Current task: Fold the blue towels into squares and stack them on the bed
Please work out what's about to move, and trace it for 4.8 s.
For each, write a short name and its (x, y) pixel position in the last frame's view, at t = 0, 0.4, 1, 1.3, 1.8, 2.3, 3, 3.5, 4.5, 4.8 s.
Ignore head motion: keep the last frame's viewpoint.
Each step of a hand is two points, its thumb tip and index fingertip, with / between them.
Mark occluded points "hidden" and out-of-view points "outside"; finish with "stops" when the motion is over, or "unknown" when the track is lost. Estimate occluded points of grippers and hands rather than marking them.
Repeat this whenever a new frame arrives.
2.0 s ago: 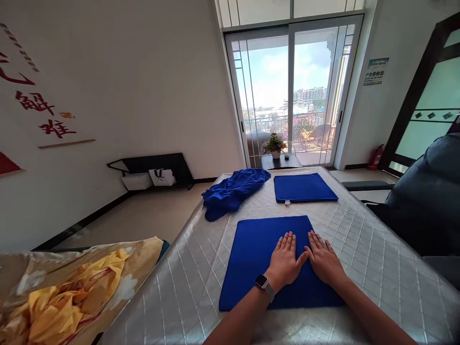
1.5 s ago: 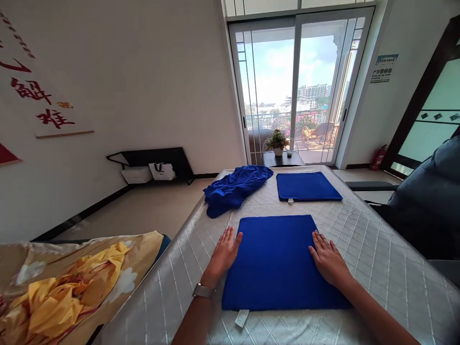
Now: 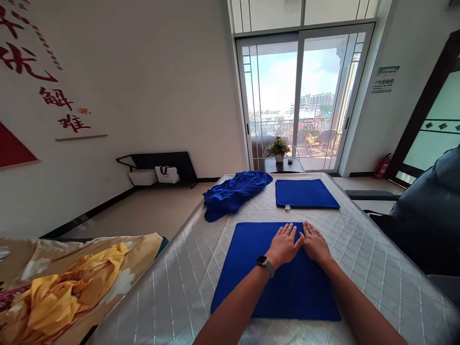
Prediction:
left hand: (302, 239)/(296, 228) (270, 232)/(263, 223) (247, 233)/(240, 223) (247, 233)/(240, 224) (247, 233)/(239, 224) (302, 238)/(296, 227) (248, 232)/(241, 224) (250, 233)/(241, 224) (307, 245)/(300, 231) (266, 242)/(259, 230)

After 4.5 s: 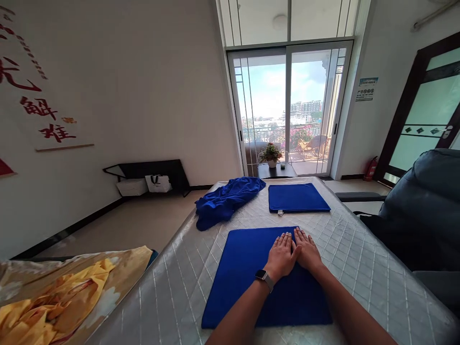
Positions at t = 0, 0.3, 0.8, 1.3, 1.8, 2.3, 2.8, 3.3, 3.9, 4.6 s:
left hand: (298, 249)/(293, 235) (258, 249)/(252, 237) (240, 249)/(232, 238) (240, 250)/(232, 239) (240, 249)/(231, 238) (295, 268)/(289, 248) (242, 266)/(233, 250) (235, 269)/(228, 253) (242, 269)/(232, 252) (249, 288)/(244, 263)

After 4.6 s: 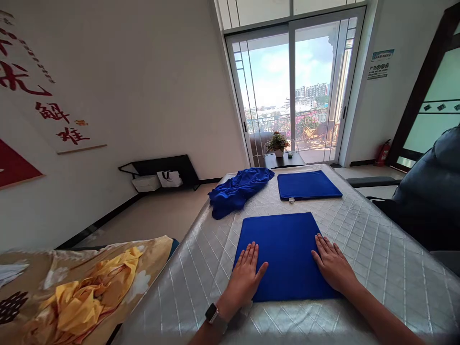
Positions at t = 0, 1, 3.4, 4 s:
right hand: (314, 253)/(315, 237) (320, 273)/(322, 253) stops

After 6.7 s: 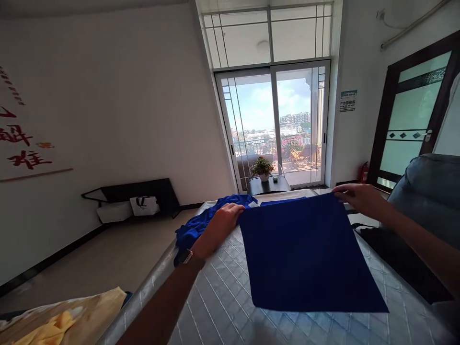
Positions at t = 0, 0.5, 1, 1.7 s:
blue towel: (305, 254) (289, 202) (289, 213) (290, 214)
left hand: (243, 210)/(247, 209) (260, 211)/(264, 209) (264, 232)/(266, 233) (212, 240)/(214, 239)
right hand: (333, 192)/(332, 193) (322, 201)/(319, 201) (325, 226)/(321, 225) (317, 231)/(314, 225)

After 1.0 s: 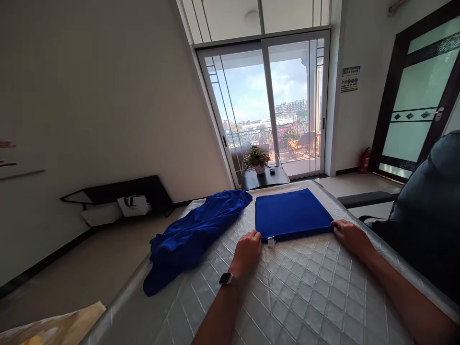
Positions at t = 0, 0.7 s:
left hand: (260, 239)/(262, 240) (191, 255)/(195, 253)
right hand: (335, 227)/(330, 225) (326, 234)/(321, 226)

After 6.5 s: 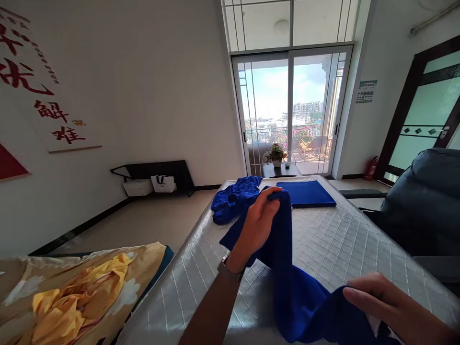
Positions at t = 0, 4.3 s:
blue towel: (287, 273) (291, 260)
left hand: (278, 202)/(282, 192) (214, 227)/(215, 228)
right hand: (347, 291)/(354, 303) (352, 220)/(354, 224)

